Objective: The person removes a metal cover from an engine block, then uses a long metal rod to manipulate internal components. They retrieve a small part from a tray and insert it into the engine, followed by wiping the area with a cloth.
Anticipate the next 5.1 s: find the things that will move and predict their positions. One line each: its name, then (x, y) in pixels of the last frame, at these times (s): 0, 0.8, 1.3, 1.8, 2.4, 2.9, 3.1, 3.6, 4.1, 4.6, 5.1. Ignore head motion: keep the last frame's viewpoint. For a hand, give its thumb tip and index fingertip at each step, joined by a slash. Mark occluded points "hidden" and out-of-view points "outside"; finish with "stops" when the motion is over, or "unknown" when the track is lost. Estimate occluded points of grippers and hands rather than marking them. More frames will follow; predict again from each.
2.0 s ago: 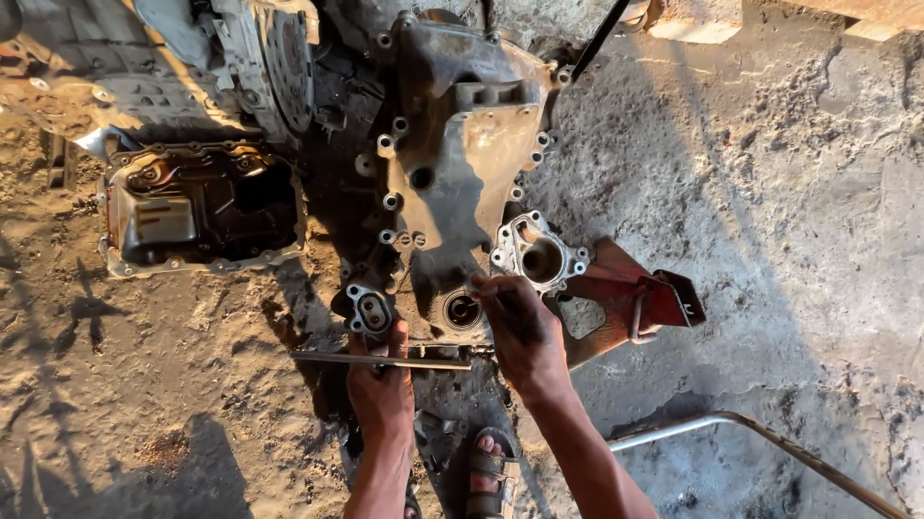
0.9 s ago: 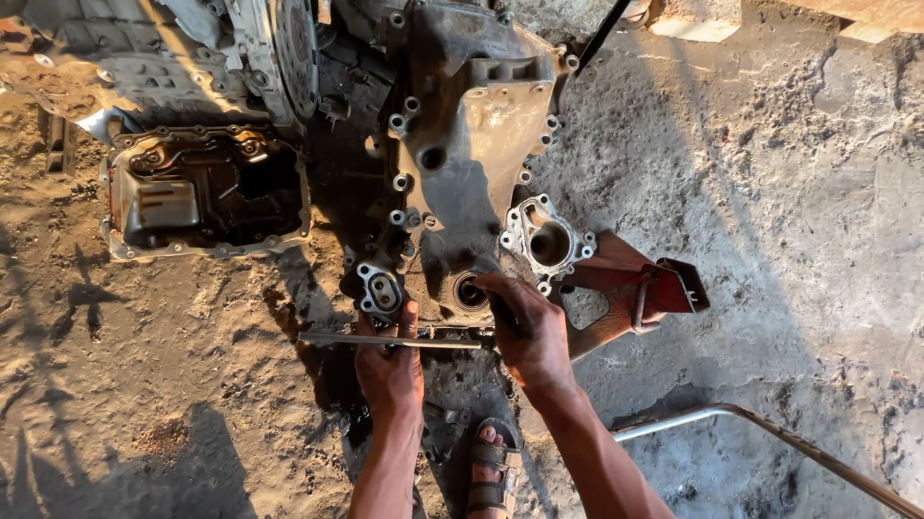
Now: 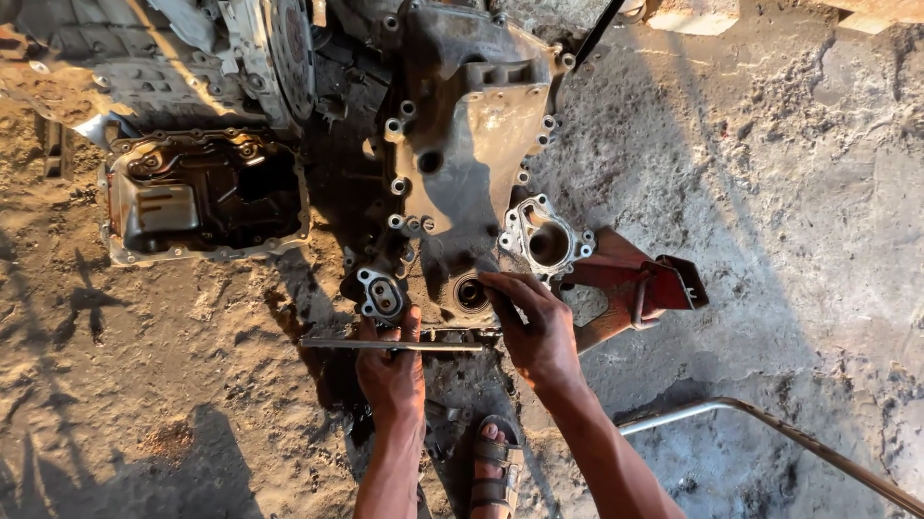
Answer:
T-handle socket wrench: (391, 345) (385, 344) (393, 336) (388, 347) (387, 340) (388, 337) (391, 340) (327, 245) (372, 139) (384, 149) (409, 146)
left hand: (421, 307)/(370, 302) (412, 315)/(394, 305) (416, 307)/(393, 296) (413, 308)/(394, 297) (412, 308)/(390, 293) (416, 310)/(401, 298) (416, 313)/(399, 300) (354, 213)/(345, 230) (405, 112)/(387, 157) (435, 136)/(397, 145) (447, 134)/(402, 124)
right hand: (490, 290)/(480, 278) (553, 238)/(592, 230) (562, 242)/(589, 224) (560, 244)/(587, 225) (558, 249)/(587, 230) (559, 235)/(592, 227) (572, 232)/(595, 236) (560, 201)/(568, 236) (566, 184)/(554, 234) (564, 210)/(552, 238) (570, 204)/(555, 237)

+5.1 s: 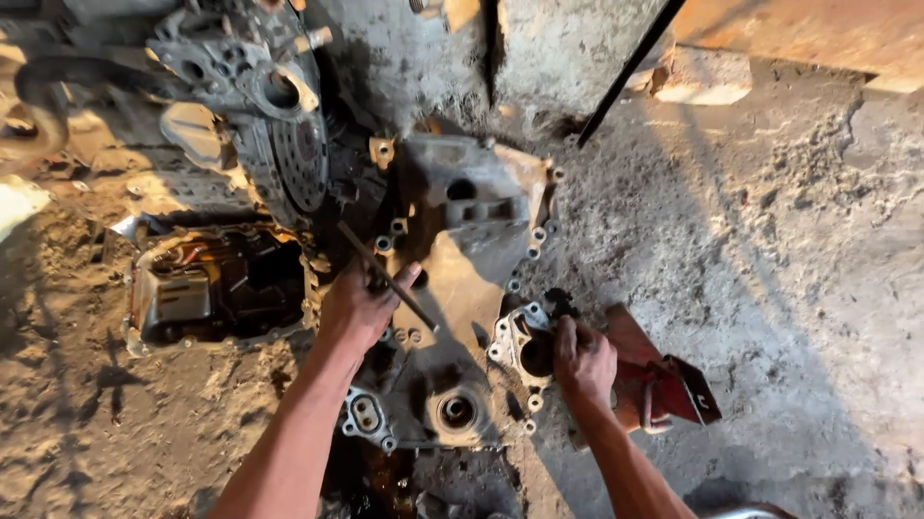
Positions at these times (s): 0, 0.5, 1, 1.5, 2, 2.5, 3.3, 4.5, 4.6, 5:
metal engine timing cover: (456, 293) (457, 288) (457, 294) (462, 293) (454, 289) (449, 315) (442, 317) (444, 318) (447, 315) (451, 314)
T-handle socket wrench: (387, 277) (383, 237) (371, 246) (373, 252) (375, 252) (339, 365) (338, 411) stops
left hand: (421, 271)/(385, 250) (407, 257)/(393, 245) (383, 265)/(390, 239) (389, 270)/(393, 240) (381, 263)/(383, 234) (350, 361)/(355, 343) (352, 401)/(350, 380) (359, 401)/(356, 379) stops
right hand: (559, 318)/(547, 348) (560, 316)/(556, 352) (558, 323)/(550, 354) (558, 327)/(550, 354) (594, 358)/(594, 352) (485, 424)/(483, 396) (461, 440)/(451, 436) (459, 441)/(446, 438) (459, 440)/(448, 435) (462, 440)/(456, 432)

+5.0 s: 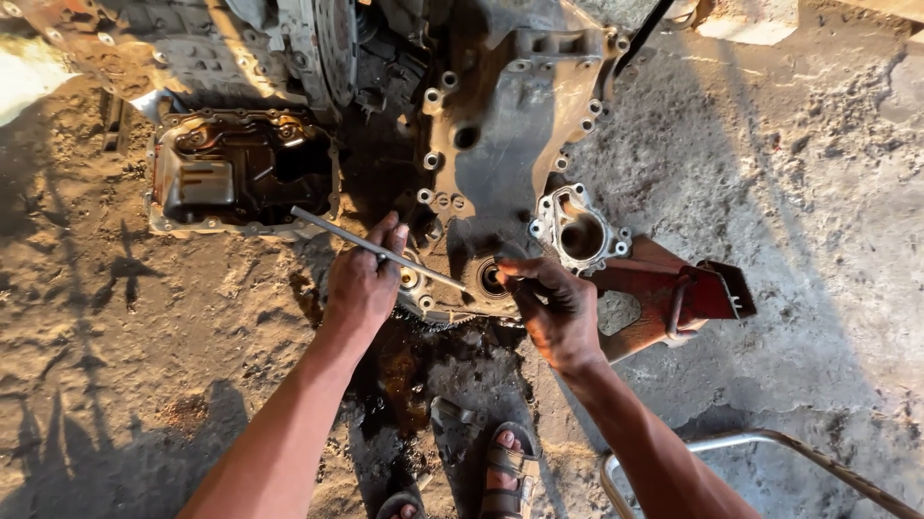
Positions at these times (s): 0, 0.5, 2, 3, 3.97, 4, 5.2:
left hand: (401, 235)/(396, 225) (402, 235)/(397, 225) (390, 238)/(384, 209) (393, 239)/(384, 211) (396, 240)/(383, 220) (396, 240)/(381, 215) (386, 203)/(388, 259)
right hand: (507, 284)/(502, 273) (505, 283)/(504, 272) (522, 297)/(507, 281) (543, 268)/(528, 264) (621, 203)/(603, 221) (622, 202)/(602, 220) (602, 168)/(611, 203)

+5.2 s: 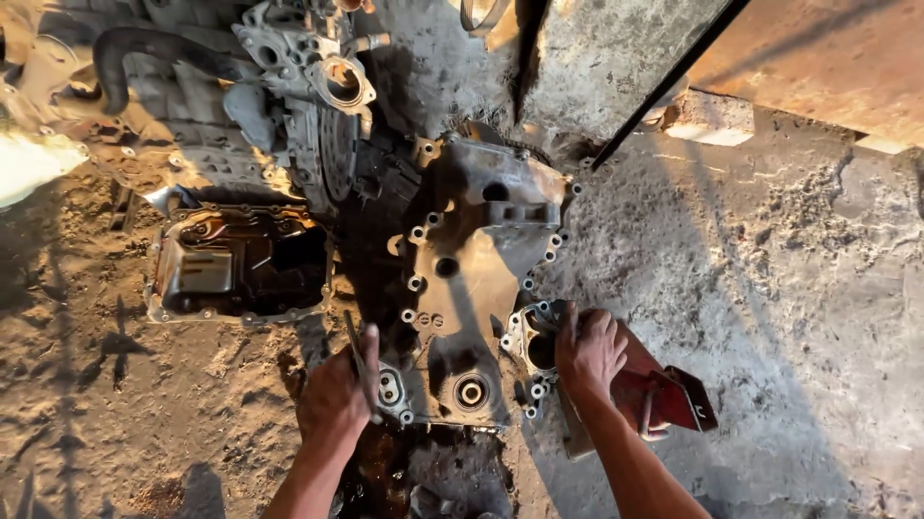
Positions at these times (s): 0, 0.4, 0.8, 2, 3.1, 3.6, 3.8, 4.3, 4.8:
T-handle socket wrench: (361, 366) (373, 358) (367, 350) (350, 388) outside outside outside outside outside
left hand: (374, 336)/(374, 385) (383, 316)/(377, 378) (375, 300)/(375, 354) (365, 345)/(351, 345) outside outside outside outside outside
right hand: (572, 303)/(582, 327) (601, 187)/(593, 211) (519, 86)/(544, 120) (551, 348)/(511, 362) outside outside outside outside outside

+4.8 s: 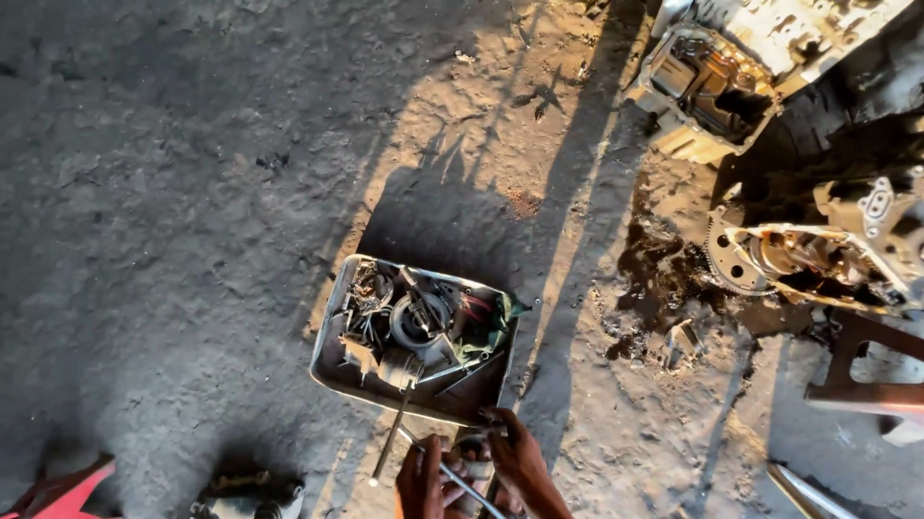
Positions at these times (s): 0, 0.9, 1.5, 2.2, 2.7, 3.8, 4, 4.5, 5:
T-handle socket wrench: (397, 428) (326, 292) (335, 281) (518, 289) (656, 303) (764, 318) (803, 306) (902, 257) (906, 222)
metal tray of tools and parts: (416, 340) (415, 341) (412, 338) (586, 363) (717, 372) (731, 363) stops
left hand: (443, 446)/(444, 435) (334, 300)/(335, 312) (337, 295)/(331, 297) (516, 307)/(510, 308) (653, 321)/(645, 322) (771, 331)/(761, 336) (816, 319)/(807, 313) (914, 264)/(911, 261) (915, 236)/(893, 242)
right hand: (491, 428)/(483, 409) (497, 352)/(508, 352) (509, 335)/(507, 345) (714, 382)/(709, 388) (871, 397)/(861, 397) (799, 326)/(793, 321) (774, 308)/(774, 303) (847, 308)/(838, 305) outside

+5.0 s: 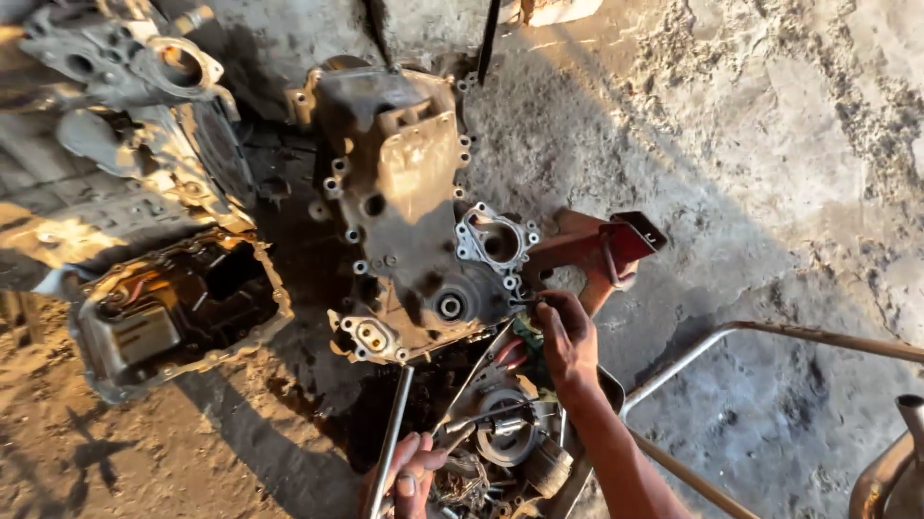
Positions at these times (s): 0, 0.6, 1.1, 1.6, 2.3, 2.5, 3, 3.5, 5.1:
T-handle socket wrench: (391, 437) (415, 435) (433, 434) (431, 444) (423, 477) (425, 479) (428, 473) (414, 464) (351, 476)
left hand: (403, 478)/(413, 442) (436, 475)/(438, 436) (469, 464)/(465, 430) (472, 475)/(466, 437) (462, 507)/(457, 466) (464, 512)/(459, 469) (470, 500)/(467, 458) (446, 487)/(446, 449) (370, 487)/(374, 503)
right hand: (545, 307)/(538, 303) (526, 309)/(532, 314) (537, 314)/(532, 302) (520, 309)/(530, 301) (522, 312)/(529, 295) (510, 308)/(535, 303) (525, 311)/(533, 306) (501, 392)/(507, 381) (363, 269)/(357, 259)

